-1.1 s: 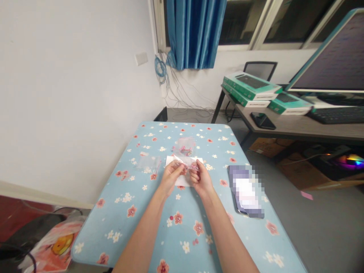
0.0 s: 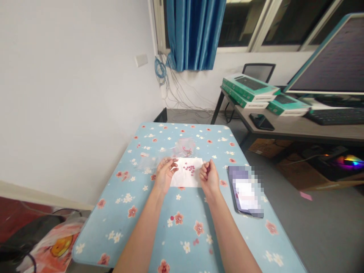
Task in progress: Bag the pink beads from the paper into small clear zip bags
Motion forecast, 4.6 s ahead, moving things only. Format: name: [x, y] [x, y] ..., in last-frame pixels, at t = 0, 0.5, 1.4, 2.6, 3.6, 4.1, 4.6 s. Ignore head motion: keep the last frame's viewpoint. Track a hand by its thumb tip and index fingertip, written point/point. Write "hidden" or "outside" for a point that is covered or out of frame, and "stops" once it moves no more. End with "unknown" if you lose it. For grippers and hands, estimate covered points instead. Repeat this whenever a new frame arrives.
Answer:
small clear zip bag: [177, 157] [171, 156] [171, 155] [170, 155] [171, 155] [168, 155] [147, 161]
left hand: [173, 161]/[171, 160] [174, 162]/[172, 161] [174, 162]/[173, 161] [174, 162]/[173, 161] [174, 162]/[172, 161] [171, 161]/[170, 160] [149, 164]/[148, 164]
right hand: [210, 157]/[207, 167] [190, 151]/[194, 162] [198, 147]/[196, 158] [199, 147]/[197, 158] [205, 143]/[192, 150] [210, 141]/[198, 146] [207, 142]/[203, 147]

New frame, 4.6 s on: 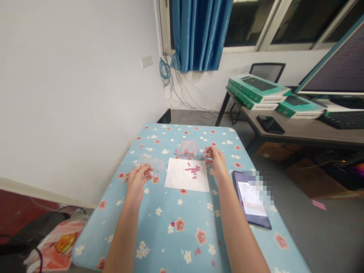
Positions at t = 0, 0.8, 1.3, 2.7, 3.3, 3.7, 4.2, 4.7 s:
small clear zip bag: [182, 152] [182, 152] [183, 152] [186, 164] [183, 164] [184, 163] [186, 164] [186, 165]
left hand: [151, 166]/[150, 167] [149, 163]/[146, 160] [183, 156]/[180, 151] [178, 159]/[175, 159] [183, 162]/[174, 155] [188, 165]/[188, 165] [187, 166]/[188, 170] [187, 169]/[189, 173]
right hand: [211, 145]/[206, 149] [210, 145]/[206, 149] [211, 144]/[207, 148] [195, 163]/[194, 165] [191, 165]/[193, 167] [188, 168]/[191, 171] [188, 170]/[193, 173] [192, 171]/[193, 175]

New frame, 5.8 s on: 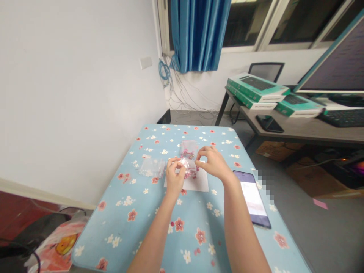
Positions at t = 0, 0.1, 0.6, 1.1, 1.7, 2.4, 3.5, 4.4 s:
small clear zip bag: [189, 168] [189, 168] [188, 167] [187, 164] [187, 163] [186, 163] stops
left hand: [182, 167]/[184, 170] [182, 167]/[184, 170] [182, 166]/[184, 168] [179, 159]/[181, 159] [177, 159]/[179, 162] [174, 158]/[175, 160] [172, 161]/[173, 160] [176, 160]/[176, 159]
right hand: [197, 161]/[197, 163] [198, 161]/[196, 162] [193, 165]/[187, 166] [196, 159]/[189, 156] [198, 166]/[190, 158] [197, 166]/[192, 163] [189, 166]/[193, 171] [190, 167]/[194, 173]

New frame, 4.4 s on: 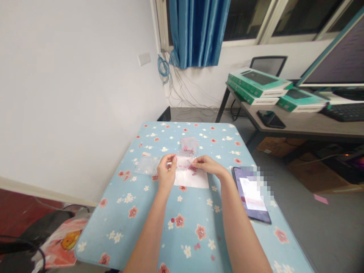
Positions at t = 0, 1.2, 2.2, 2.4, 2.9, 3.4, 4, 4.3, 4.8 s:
small clear zip bag: [183, 162] [186, 161] [186, 161] [185, 159] [183, 159] [183, 158] [179, 154] [178, 153] [143, 162]
left hand: [175, 158]/[176, 156] [179, 158]/[175, 154] [179, 159]/[176, 154] [181, 160]/[177, 153] [182, 161]/[172, 150] [181, 160]/[172, 150] [177, 158]/[171, 159] [178, 158]/[173, 158] [142, 167]/[132, 162]
right hand: [190, 165]/[194, 170] [194, 165]/[194, 168] [194, 163]/[194, 167] [193, 163]/[193, 166] [193, 164]/[193, 166] [193, 164]/[194, 167] [191, 163]/[191, 163] [192, 161]/[194, 165] [203, 152]/[200, 151]

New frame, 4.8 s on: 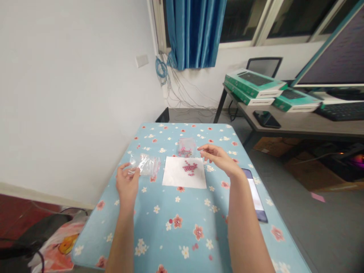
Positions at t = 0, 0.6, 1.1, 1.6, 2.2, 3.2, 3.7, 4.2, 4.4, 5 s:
small clear zip bag: [185, 150] [185, 150] [185, 150] [187, 149] [184, 150] [186, 157] [185, 163] [186, 163] [184, 162] [182, 163]
left hand: [140, 168]/[130, 164] [152, 174]/[154, 169] [165, 158]/[167, 153] [180, 152]/[182, 150] [175, 146]/[175, 147] [179, 162]/[177, 156] [189, 168]/[188, 168] [187, 167]/[189, 170] [184, 166]/[186, 169] [182, 167]/[184, 169]
right hand: [200, 152]/[198, 151] [199, 154]/[196, 152] [203, 153]/[199, 150] [207, 151]/[203, 150] [203, 153]/[199, 151] [192, 158]/[195, 164] [188, 163]/[190, 169] [189, 163]/[190, 170] [187, 163]/[188, 170] [185, 164]/[187, 171]

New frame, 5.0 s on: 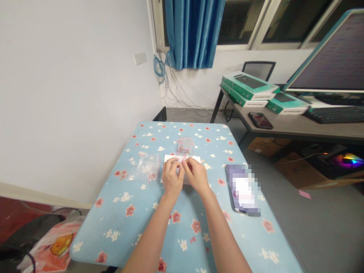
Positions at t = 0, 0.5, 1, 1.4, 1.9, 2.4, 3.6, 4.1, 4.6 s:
left hand: [180, 165]/[183, 167] [180, 165]/[183, 167] [177, 164]/[179, 166] [176, 163]/[178, 165] [177, 165]/[180, 160] [177, 165]/[179, 159] [176, 164]/[178, 157] [177, 164]/[177, 155] [177, 163]/[172, 153]
right hand: [184, 162]/[185, 169] [184, 162]/[185, 168] [186, 163]/[187, 170] [188, 162]/[188, 163] [189, 164]/[183, 162] [188, 161]/[186, 163] [190, 160]/[191, 163] stops

